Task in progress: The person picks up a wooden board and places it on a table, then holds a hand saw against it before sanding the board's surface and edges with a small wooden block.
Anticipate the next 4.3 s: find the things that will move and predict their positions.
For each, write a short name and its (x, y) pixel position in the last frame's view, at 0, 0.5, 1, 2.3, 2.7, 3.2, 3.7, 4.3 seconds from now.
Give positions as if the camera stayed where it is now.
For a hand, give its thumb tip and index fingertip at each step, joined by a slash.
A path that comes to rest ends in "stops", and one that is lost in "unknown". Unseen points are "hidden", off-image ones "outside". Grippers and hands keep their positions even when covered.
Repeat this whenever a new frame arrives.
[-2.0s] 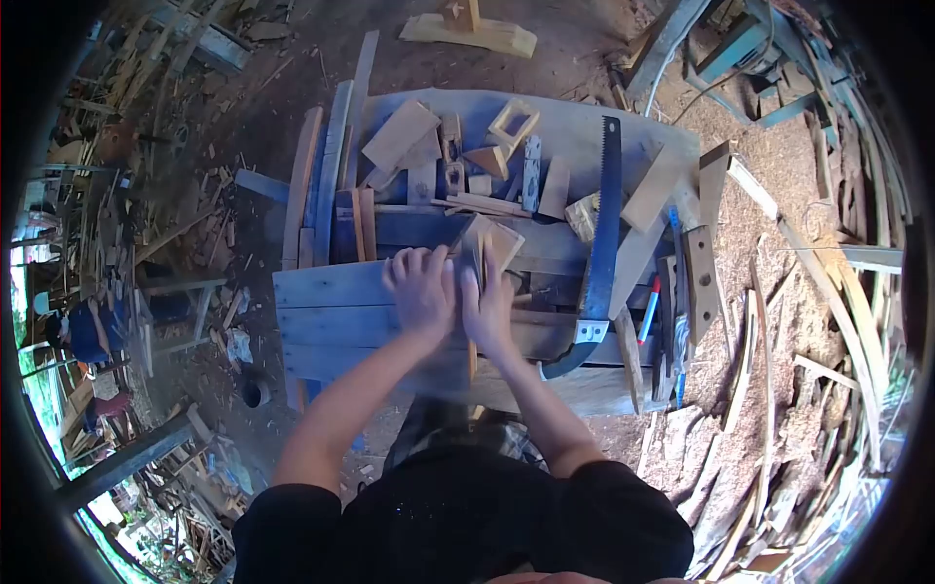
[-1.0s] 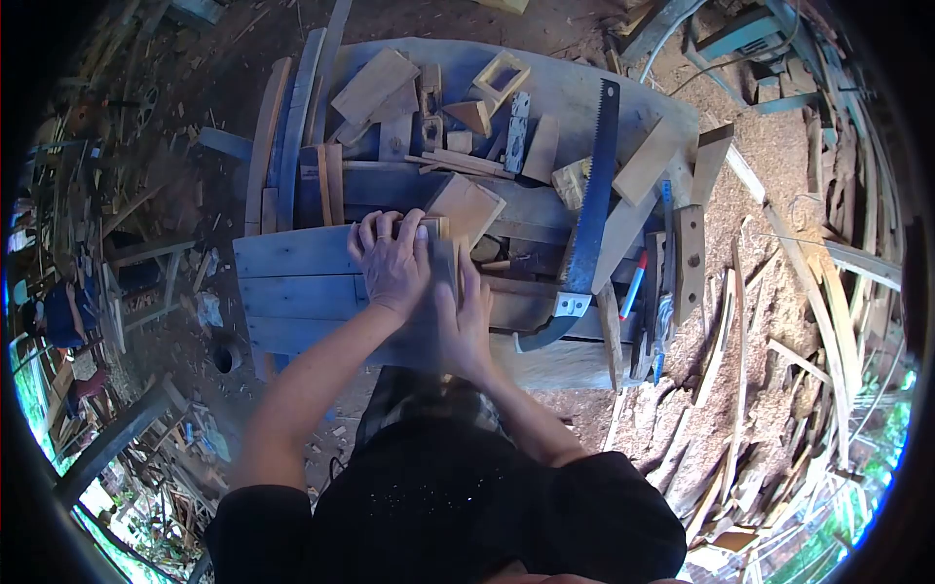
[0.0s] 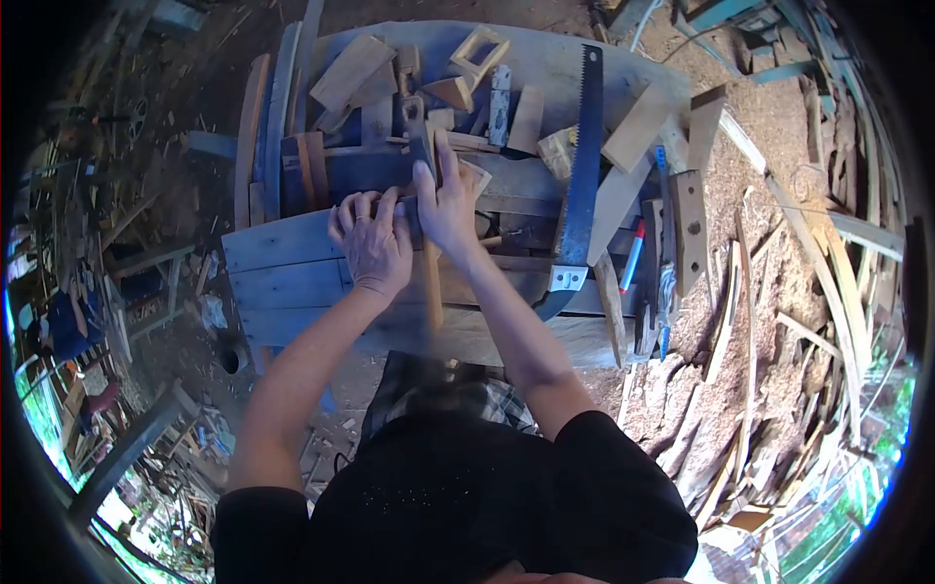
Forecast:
sandpaper-wrapped wooden block: (425, 153) (433, 228) (477, 183) (456, 166) (456, 166) (439, 141) (487, 198) (525, 282)
hand saw with curved handle: (581, 187) (581, 187) (581, 187) (643, 202) stops
left hand: (401, 211)/(397, 192) (400, 206)/(399, 189) (400, 207)/(400, 190) (400, 208)/(396, 190) (399, 208)/(397, 192) (405, 211)/(394, 191) (448, 264)/(430, 204) (450, 311)/(446, 294)
right hand: (421, 172)/(448, 133) (429, 255)/(451, 216) (457, 208)/(486, 171) (622, 293)/(657, 276) (531, 239)/(563, 208) (409, 190)/(453, 114) (466, 221)/(500, 180) (508, 292)/(538, 250)

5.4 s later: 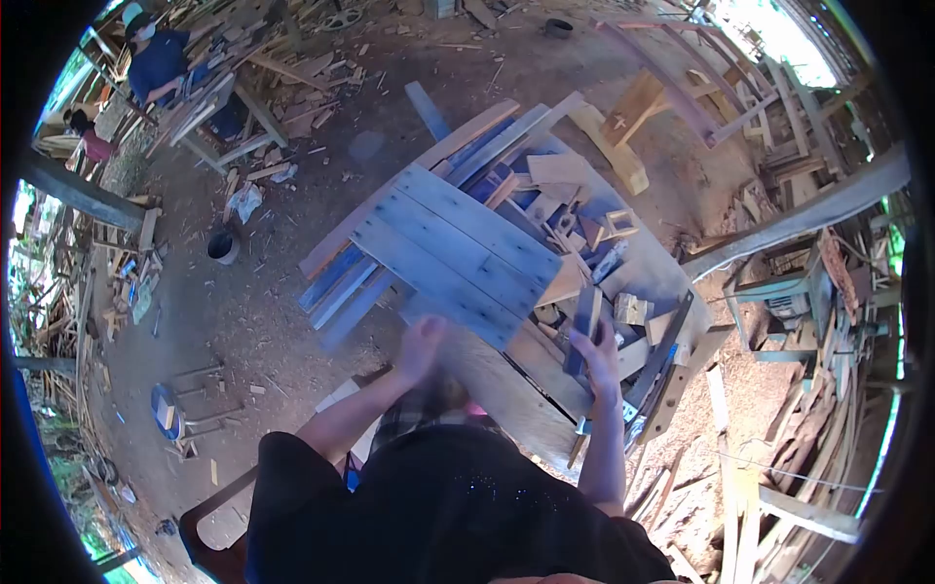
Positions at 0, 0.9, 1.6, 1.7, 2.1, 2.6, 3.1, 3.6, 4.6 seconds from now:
gray wooden plank panel: (454, 254) (475, 258) (548, 309) (549, 305) (543, 299) (546, 311) stops
sandpaper-wrapped wooden block: (584, 327) (558, 293) (603, 340) (598, 340) (592, 326) (594, 350) (572, 210) (546, 195) (540, 206)
left hand: (439, 321)/(441, 322) (455, 291)/(473, 299) (520, 287)/(521, 283) (519, 280)/(521, 277) (515, 270)/(513, 272) (515, 313)/(501, 292) (502, 332)/(491, 315) (496, 334)/(489, 318) (492, 334)/(492, 338)
right hand: (568, 335)/(584, 320) (542, 294)/(556, 274) (601, 331)/(598, 325) (599, 329)/(596, 325) (595, 314)/(589, 311) (571, 356)/(609, 346) (553, 228)/(564, 204) (531, 210)/(538, 186) (523, 225)/(530, 197)

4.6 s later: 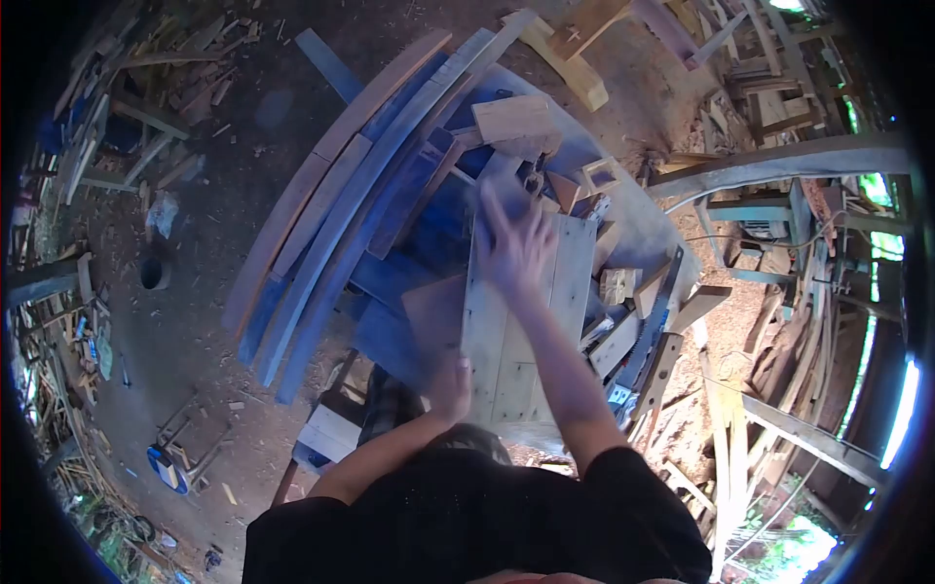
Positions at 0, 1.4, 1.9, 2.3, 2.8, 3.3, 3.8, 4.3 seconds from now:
sandpaper-wrapped wooden block: (504, 196) (622, 427) (616, 454) (588, 451) (584, 440) (590, 406) (578, 365) (602, 346)
left hand: (463, 360)/(463, 357) (622, 426)/(611, 389) (642, 447)/(629, 409) (615, 437)/(598, 404) (552, 425)/(577, 393) (561, 176)/(563, 145) (495, 237)/(493, 199) (507, 236)/(467, 216)
right hand: (483, 225)/(488, 185) (651, 422)/(623, 409) (637, 459)/(626, 434) (603, 450)/(598, 423) (598, 438)/(595, 416) (604, 403)/(600, 384) (554, 382)/(584, 353) (578, 361)/(604, 330)

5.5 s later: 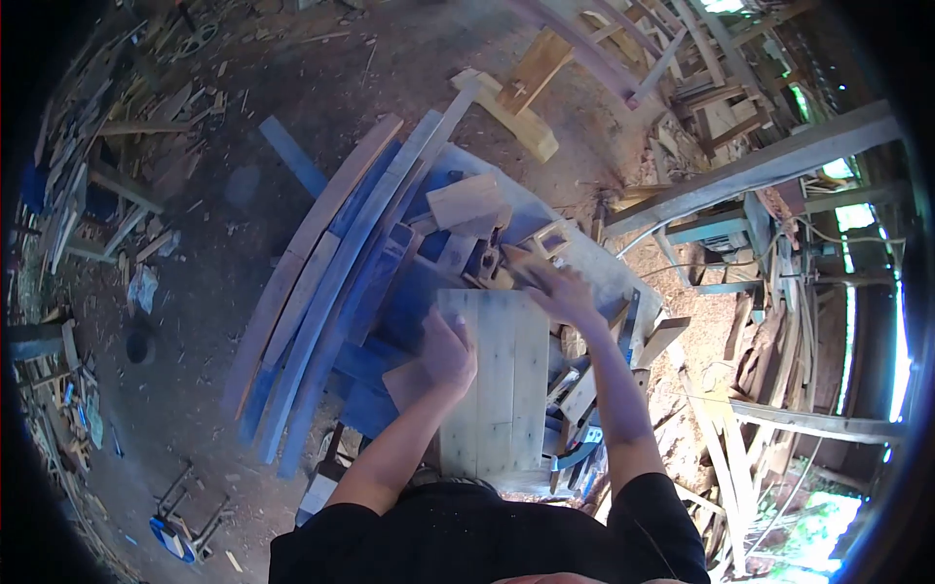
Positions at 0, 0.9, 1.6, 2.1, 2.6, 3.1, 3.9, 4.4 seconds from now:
sandpaper-wrapped wooden block: (532, 270) (590, 414) (546, 427) (528, 424) (529, 422) stops
left hand: (459, 318)/(435, 305) (469, 323)/(437, 306) (481, 405)/(470, 379) (507, 392)/(494, 371) (504, 372)/(497, 359) (640, 452)/(641, 423) (234, 574)/(114, 476) (180, 540)/(91, 442)
right hand: (525, 294)/(531, 267) (566, 443)/(595, 412) (528, 441)/(548, 415) (510, 435)/(526, 411) stops

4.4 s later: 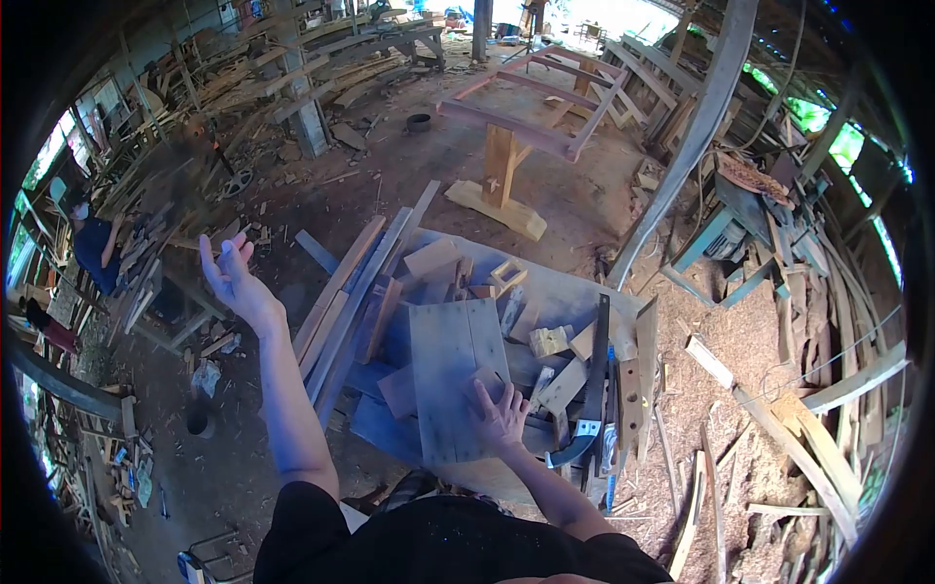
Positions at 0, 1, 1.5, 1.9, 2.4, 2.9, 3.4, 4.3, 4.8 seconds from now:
left hand: (225, 244)/(207, 238) (506, 266)/(506, 227) (478, 294)/(455, 269) (459, 364)/(434, 335) (469, 368)/(449, 337) (477, 370)/(450, 350) (470, 370)/(449, 353) (634, 481)/(643, 455) (440, 428)/(435, 414)

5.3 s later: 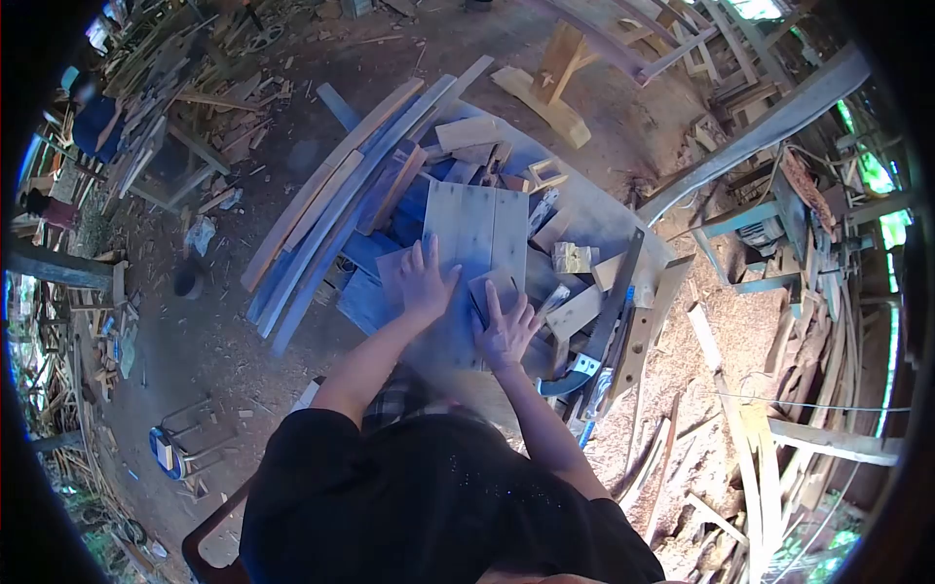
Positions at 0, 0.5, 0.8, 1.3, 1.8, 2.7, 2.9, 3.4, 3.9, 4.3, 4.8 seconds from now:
sandpaper-wrapped wooden block: (494, 295) (492, 240) (485, 243) (501, 158) (561, 374) (554, 426) (547, 419) (528, 398) (523, 398) (523, 402) (521, 436)
left hand: (456, 270)/(431, 237) (447, 267)/(435, 237) (431, 260)/(417, 239) (432, 267)/(419, 243) (507, 344)/(496, 305) (470, 405)/(488, 378) (474, 398)/(483, 366) (460, 359)/(455, 320) (462, 357)/(458, 318) (491, 355)/(481, 328) (649, 504)/(683, 479)
right hand: (476, 316)/(491, 282) (476, 258)/(487, 228) (473, 266)/(483, 235) (487, 172)/(501, 147) (560, 373)/(571, 353) (570, 421)/(565, 406) (560, 415)/(555, 397) (541, 390)/(535, 372) (533, 389)/(532, 371) (534, 393)/(533, 374) (531, 417)/(532, 399)

